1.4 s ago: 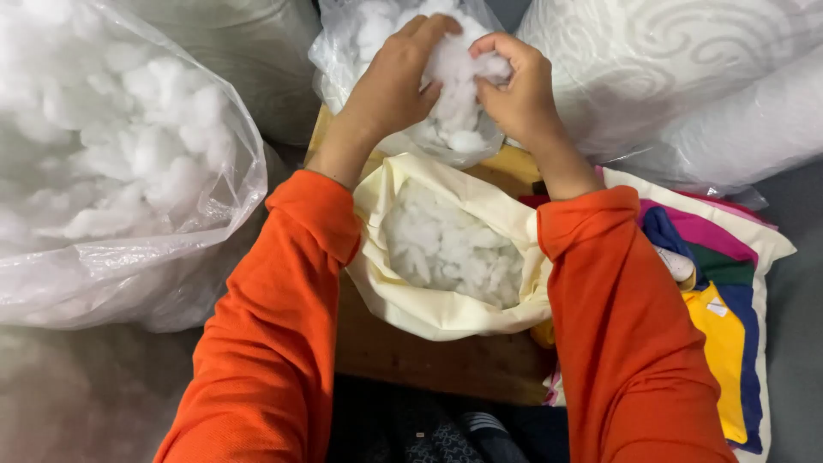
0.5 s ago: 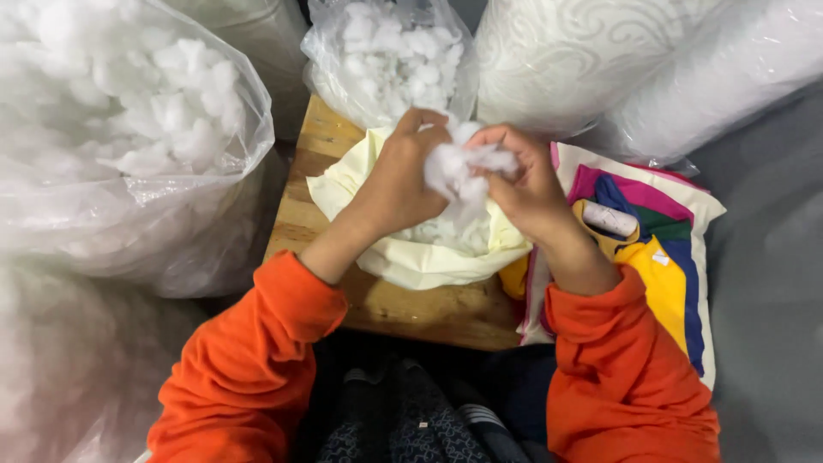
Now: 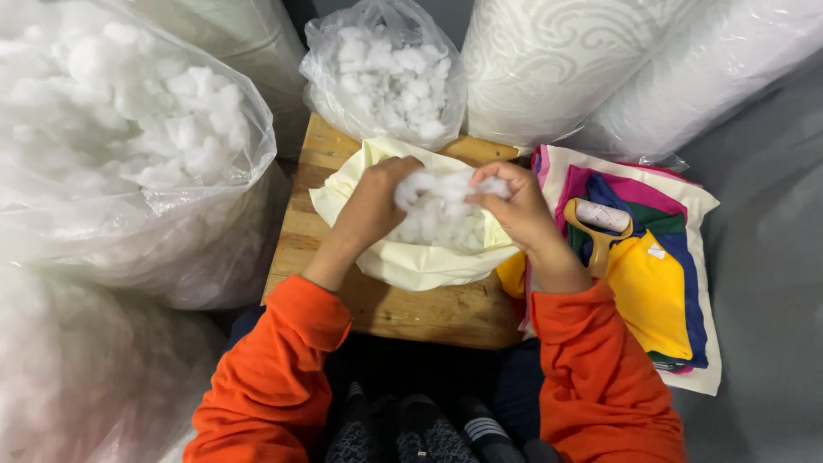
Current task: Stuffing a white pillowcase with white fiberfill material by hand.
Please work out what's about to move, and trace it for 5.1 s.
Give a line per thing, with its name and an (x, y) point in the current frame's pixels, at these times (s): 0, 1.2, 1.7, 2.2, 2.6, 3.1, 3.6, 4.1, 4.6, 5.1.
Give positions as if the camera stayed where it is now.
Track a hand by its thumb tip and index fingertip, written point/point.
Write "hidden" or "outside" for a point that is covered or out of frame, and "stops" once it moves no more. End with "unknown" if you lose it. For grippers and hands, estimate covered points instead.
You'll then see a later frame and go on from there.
clump of white fiberfill: (444, 193) (419, 179) (380, 154) (404, 171) (419, 182) (426, 183) (405, 166) (438, 182) (401, 171) (430, 190)
left hand: (415, 201)/(432, 175) (424, 170)/(414, 160) (372, 127)/(362, 128) (407, 157)/(395, 148) (427, 179)/(422, 159) (425, 174)/(422, 164) (404, 159)/(393, 138) (417, 189)/(436, 166) (395, 155)/(405, 148) (426, 206)/(433, 143)
right hand: (469, 196)/(471, 178) (434, 214)/(448, 163) (439, 204)/(449, 171) (444, 185)/(449, 176) (457, 199)/(462, 190) (440, 195)/(447, 182) (446, 208)/(437, 185) (461, 188)/(453, 182) (415, 236)/(413, 214) (433, 200)/(426, 172)

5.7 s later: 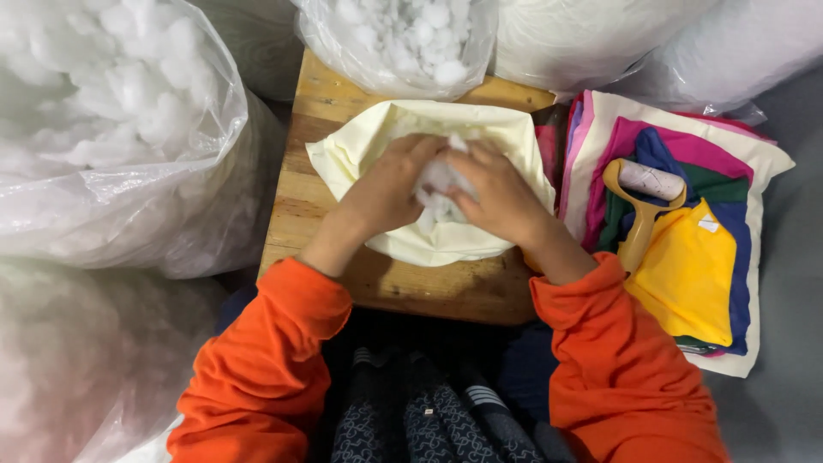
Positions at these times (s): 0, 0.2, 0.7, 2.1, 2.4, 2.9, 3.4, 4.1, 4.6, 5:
cream-white pillowcase: (435, 183) (433, 188) (432, 186) (459, 178) (461, 179) (444, 194) (444, 194) (439, 193) (446, 205) (452, 193)
left hand: (427, 193)/(449, 145) (381, 185)/(383, 177) (408, 177)/(418, 144) (336, 157)/(358, 116) (347, 167)/(355, 82) (421, 196)/(441, 193) (426, 180)/(435, 165) (409, 202)/(418, 140) (388, 251)/(423, 201) (415, 227)/(430, 175)
right hand: (445, 188)/(438, 160) (458, 205)/(459, 177) (475, 186)/(469, 180) (569, 200)/(563, 183) (572, 220)/(540, 173) (478, 194)/(472, 194) (445, 235)/(441, 222) (474, 233)/(453, 172) (492, 251)/(465, 182) (484, 208)/(473, 160)

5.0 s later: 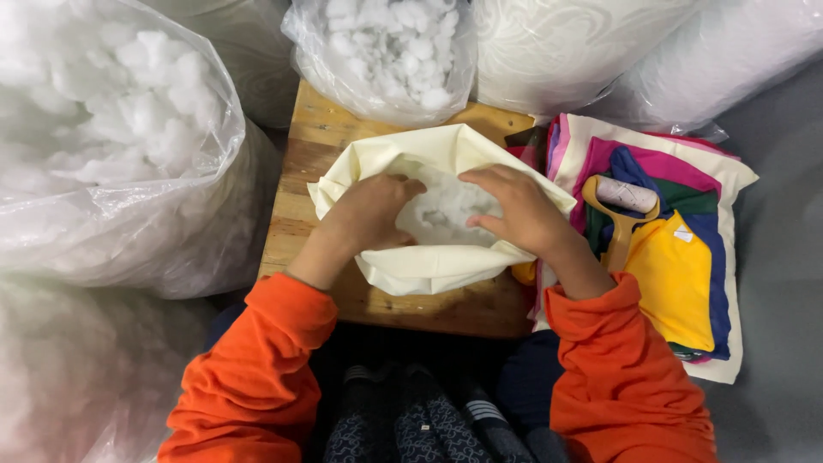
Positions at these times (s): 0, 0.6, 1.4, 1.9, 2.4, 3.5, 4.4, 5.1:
clump of white fiberfill: hidden hidden hidden (415, 35) (406, 54) (462, 178) (363, 111) (446, 171)
left hand: (406, 242)/(419, 193) (411, 212)/(434, 162) (426, 171)/(429, 144) (399, 79)/outside (382, 82)/(389, 43) (487, 206)/(464, 175) (365, 113)/(343, 98) (452, 185)/(442, 161)
right hand: (471, 222)/(459, 178) (472, 276)/(437, 214) (454, 213)/(447, 183) (441, 65)/(445, 12) (405, 103)/(408, 27) (465, 198)/(456, 175) (470, 215)/(459, 200) (461, 206)/(491, 107)

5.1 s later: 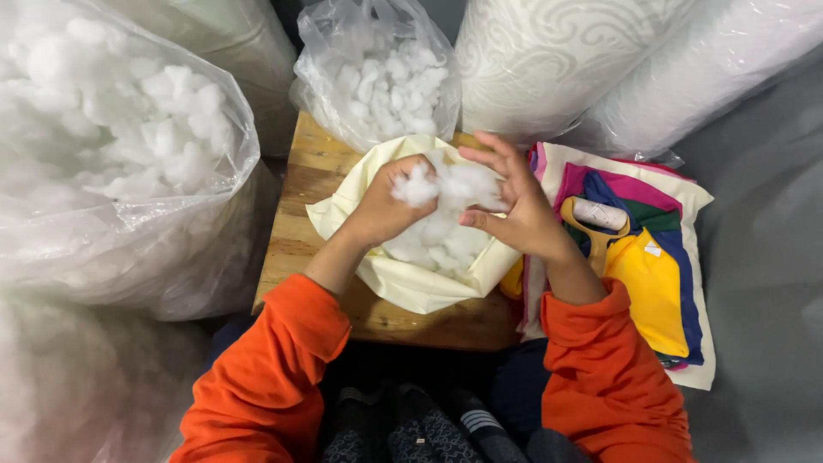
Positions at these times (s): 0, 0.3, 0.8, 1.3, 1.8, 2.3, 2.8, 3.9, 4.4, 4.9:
cream-white pillowcase: (422, 231) (422, 231) (422, 231) (422, 231) (422, 231) (422, 231) (448, 225) (457, 198) (455, 214) (457, 215)
clump of white fiberfill: (444, 188) (443, 166) (410, 177) (367, 144) (423, 174) (458, 200) hidden hidden hidden hidden
left hand: (448, 202)/(439, 180) (411, 164)/(407, 129) (420, 170)/(417, 149) (368, 136)/(356, 123) (434, 164)/(434, 161) (415, 207)/(428, 187) (396, 240)/(389, 207) (369, 167)/(358, 129) (334, 169)/(337, 173) (382, 249)/(381, 137)
right hand: (457, 220)/(482, 133) (497, 181)/(503, 161) (486, 219)/(477, 194) (482, 216)/(486, 178) (474, 209)/(500, 163) (459, 203)/(456, 185) (493, 245)/(500, 221) (569, 193)/(560, 179) (570, 207)/(577, 190) (511, 266)/(544, 173)

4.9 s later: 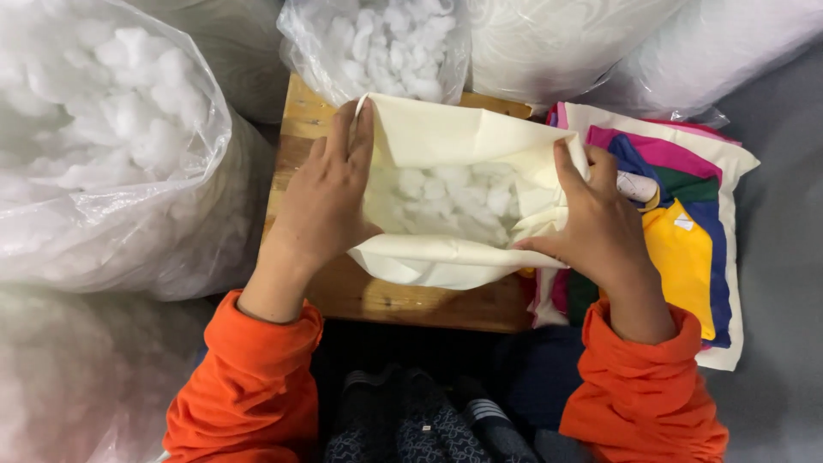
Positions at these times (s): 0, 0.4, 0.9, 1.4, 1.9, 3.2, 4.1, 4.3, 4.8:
cream-white pillowcase: (457, 195) (449, 211) (433, 210) (441, 216) (428, 220) (421, 228) stops
large clump of white fiberfill: hidden hidden hidden hidden hidden (113, 82) (109, 86) (78, 83) (271, 124)
left hand: (374, 235)/(366, 110) (411, 218)/(409, 151) (380, 248)/(404, 168) (400, 284)/(431, 179) (424, 199)/(450, 165) (216, 160)/(151, 119) (193, 182)/(126, 151) (172, 183)/(67, 147) (342, 214)/(223, 194)
right hand: (517, 251)/(556, 144) (467, 214)/(467, 195) (463, 283)/(444, 187) (486, 238)/(476, 157) (461, 234)/(457, 223) (378, 241)/(371, 222) (150, 112)/(119, 111) (132, 110)/(91, 109) (376, 176)/(395, 156)

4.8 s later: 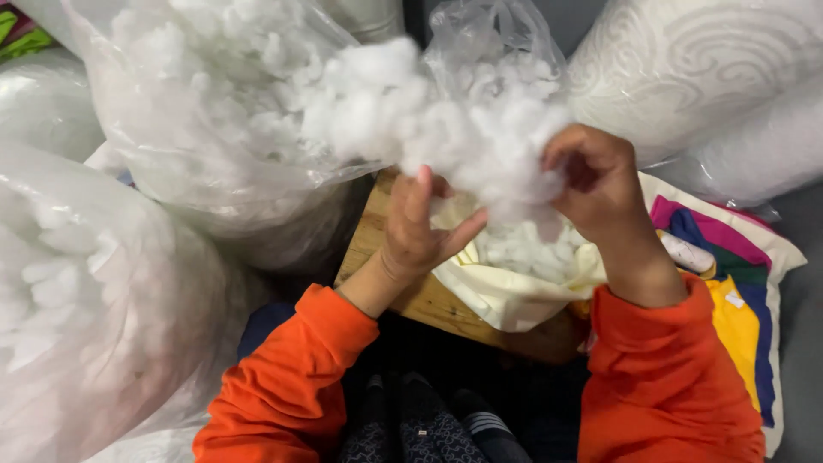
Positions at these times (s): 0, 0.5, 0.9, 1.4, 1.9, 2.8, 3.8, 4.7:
large clump of white fiberfill: (450, 129) (578, 233) (561, 226) (532, 227) (529, 240) (561, 235) (525, 233) (532, 226)
left hand: (487, 209)/(427, 168) (587, 291)/(562, 148) (554, 241)/(566, 220) (503, 220)/(508, 224) (494, 219)/(500, 224) (525, 219)/(544, 211) (504, 216)/(508, 222) (527, 216)/(532, 191)
right hand: (530, 183)/(549, 170) (602, 248)/(616, 236) (577, 229)/(571, 226) (561, 244)/(542, 238) (554, 251)/(545, 237) (597, 238)/(599, 235) (545, 237)/(541, 250) (569, 245)/(571, 214)

